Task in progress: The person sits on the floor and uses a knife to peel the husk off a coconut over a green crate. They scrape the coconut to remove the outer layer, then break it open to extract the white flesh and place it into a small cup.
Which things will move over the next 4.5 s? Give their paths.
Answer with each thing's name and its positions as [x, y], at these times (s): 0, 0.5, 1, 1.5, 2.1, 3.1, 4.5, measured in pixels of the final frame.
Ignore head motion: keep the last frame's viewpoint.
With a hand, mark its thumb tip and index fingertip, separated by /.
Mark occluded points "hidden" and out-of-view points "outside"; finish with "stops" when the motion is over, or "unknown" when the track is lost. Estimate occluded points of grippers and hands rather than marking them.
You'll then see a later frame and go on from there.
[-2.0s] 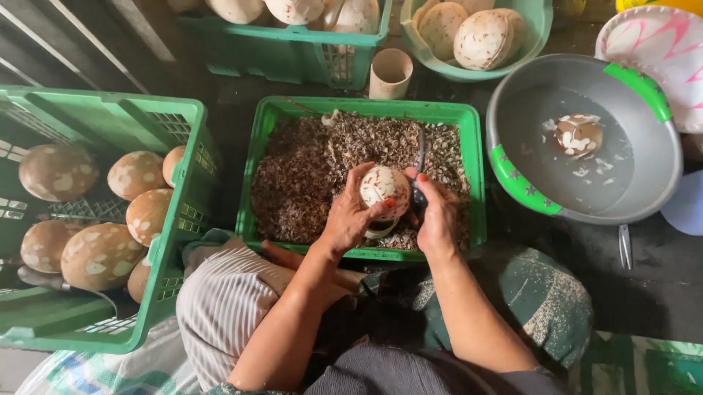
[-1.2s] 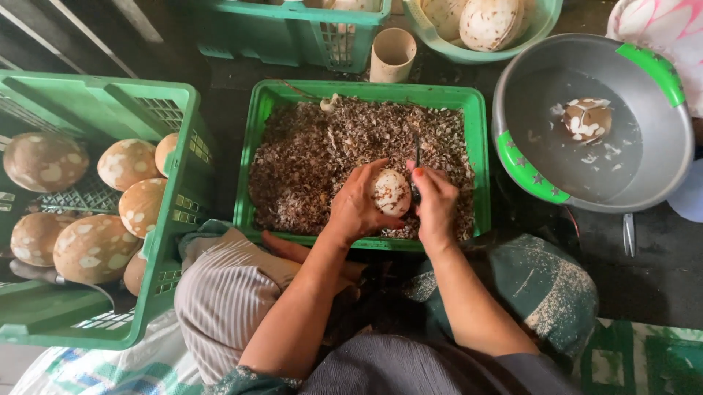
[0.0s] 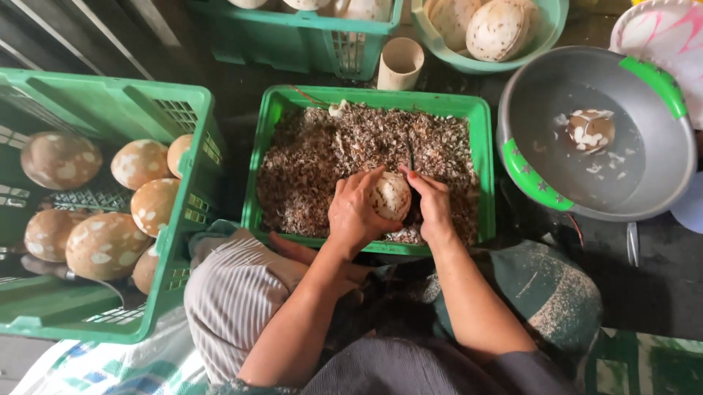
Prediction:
curved dark peeling knife: [411, 167] [413, 158] [372, 179] [420, 162] hidden [422, 163] [432, 168]
left hand: [403, 231]/[383, 168] [405, 225]/[386, 173] [394, 219]/[382, 179] [409, 221]/[380, 176] [402, 227]/[393, 175] [412, 233]/[395, 172] [398, 216]/[373, 160]
right hand: [403, 172]/[398, 165] [407, 166]/[403, 160] [374, 190]/[380, 189] [415, 168]/[407, 162] [410, 168]/[404, 169] [416, 171]/[415, 166] [431, 173]/[419, 161]

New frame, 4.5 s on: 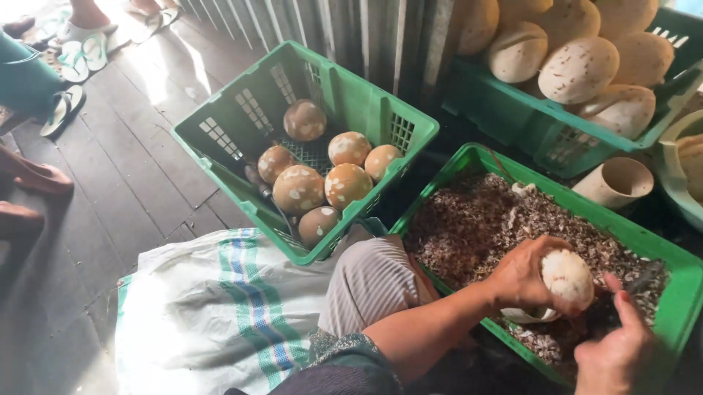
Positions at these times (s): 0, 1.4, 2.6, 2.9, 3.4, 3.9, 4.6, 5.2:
peeled white coconut: [567, 280] [582, 300] [556, 266] [560, 279] [547, 280] [547, 273] [549, 277] [542, 280]
curved dark peeling knife: [626, 294] [647, 285] hidden hidden hidden hidden hidden hidden
left hand: [568, 314]/[566, 248] [580, 346]/[605, 260] [565, 291]/[545, 238] [553, 266]/[556, 242] [540, 294]/[546, 255] [539, 290]/[554, 248] [540, 271]/[551, 253] [524, 296]/[535, 251]
right hand: [623, 298]/[613, 279] [620, 294]/[619, 273] [572, 323]/[576, 320] [613, 301]/[595, 273] [554, 303]/[558, 260] [561, 253]/[551, 247] [542, 285]/[560, 254] [547, 306]/[558, 257]

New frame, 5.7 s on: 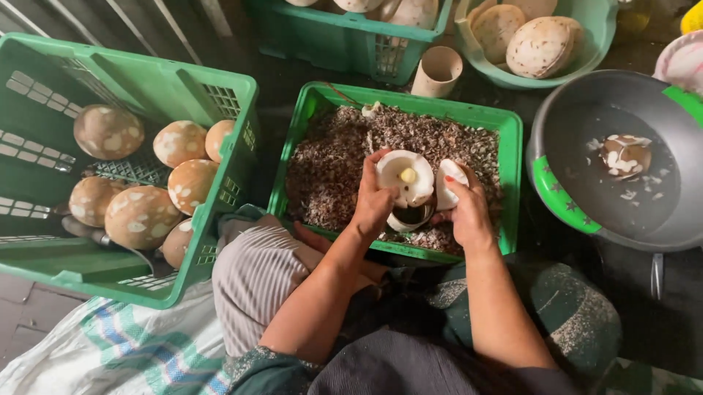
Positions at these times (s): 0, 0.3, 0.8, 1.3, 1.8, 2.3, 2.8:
peeled white coconut: [404, 178] [402, 170] [418, 169] [514, 143] [550, 175] [577, 200] [598, 220]
small yellow coconut sprout ball: [408, 176] [407, 168] [424, 168] [506, 150] hidden hidden hidden
left hand: [393, 192]/[388, 151] [398, 188]/[378, 146] [410, 184]/[388, 145] [513, 152]/[506, 107] [559, 142]/[560, 141] [539, 156]/[535, 155] [542, 158]/[535, 161]
right hand: [447, 173]/[450, 162] [465, 178]/[469, 168] [587, 189]/[590, 182] [539, 151]/[542, 148] [550, 159]/[550, 160] [565, 159]/[561, 162] [566, 181]/[560, 183]

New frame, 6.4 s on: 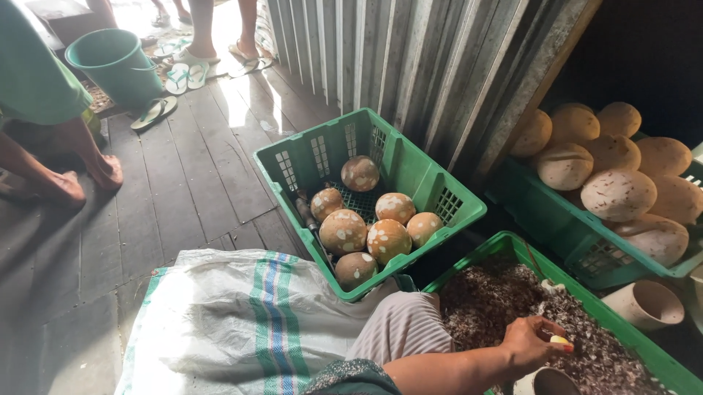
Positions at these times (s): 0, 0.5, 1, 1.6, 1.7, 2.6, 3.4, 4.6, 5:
small yellow coconut sprout ball: [560, 342] [610, 373] [638, 394] hidden hidden outside outside outside outside
left hand: [569, 353]/[563, 342] [612, 382]/[606, 364] outside/[637, 386] outside outside outside/[636, 386] outside/[635, 390] outside outside

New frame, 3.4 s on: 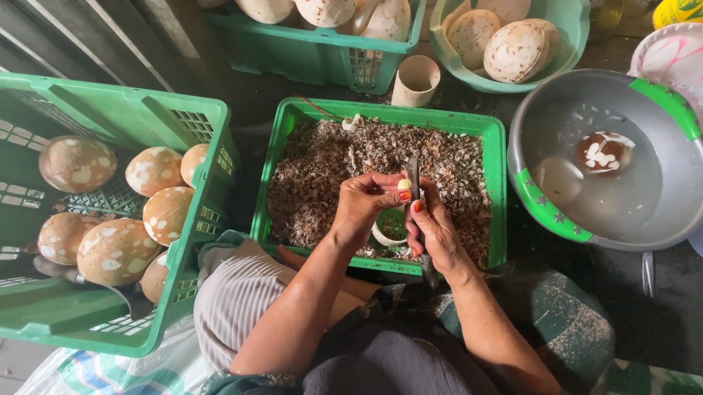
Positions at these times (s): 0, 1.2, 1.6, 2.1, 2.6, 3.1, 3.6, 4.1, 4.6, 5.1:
small straight knife: [420, 219] [512, 224] hidden hidden hidden hidden hidden hidden hidden hidden
right hand: [419, 198]/[406, 178] [515, 225]/[516, 231] [553, 251]/[559, 255] outside/[564, 394] [478, 272]/[432, 252] [412, 203]/[407, 191] [410, 202]/[406, 188] [410, 202]/[403, 188] [409, 203]/[403, 186] [411, 198]/[407, 184]

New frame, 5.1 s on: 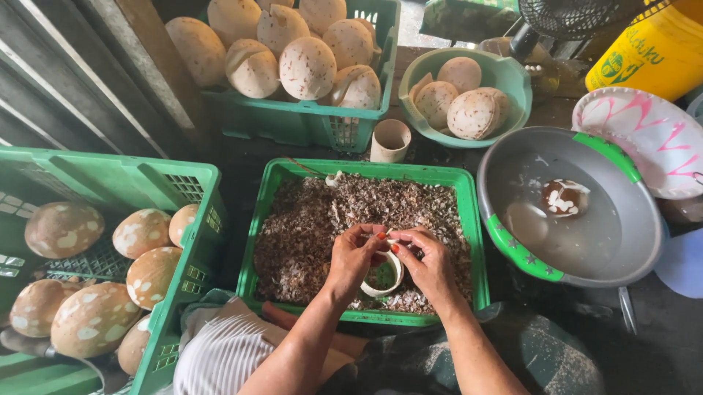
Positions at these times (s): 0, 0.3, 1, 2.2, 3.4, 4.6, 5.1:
small yellow coconut sprout ball: [390, 239] [387, 243] [414, 226] hidden hidden hidden hidden
left hand: [387, 235]/[384, 231] [383, 235]/[381, 231] [386, 239]/[377, 224] [392, 245]/[385, 229] [380, 234]/[372, 218] [358, 231]/[351, 213] [328, 221]/[318, 201]
right hand: [392, 247]/[387, 235] [391, 253]/[385, 243] [420, 229]/[415, 220] outside [434, 290]/[431, 288] [420, 258]/[416, 228] [430, 249]/[420, 234]

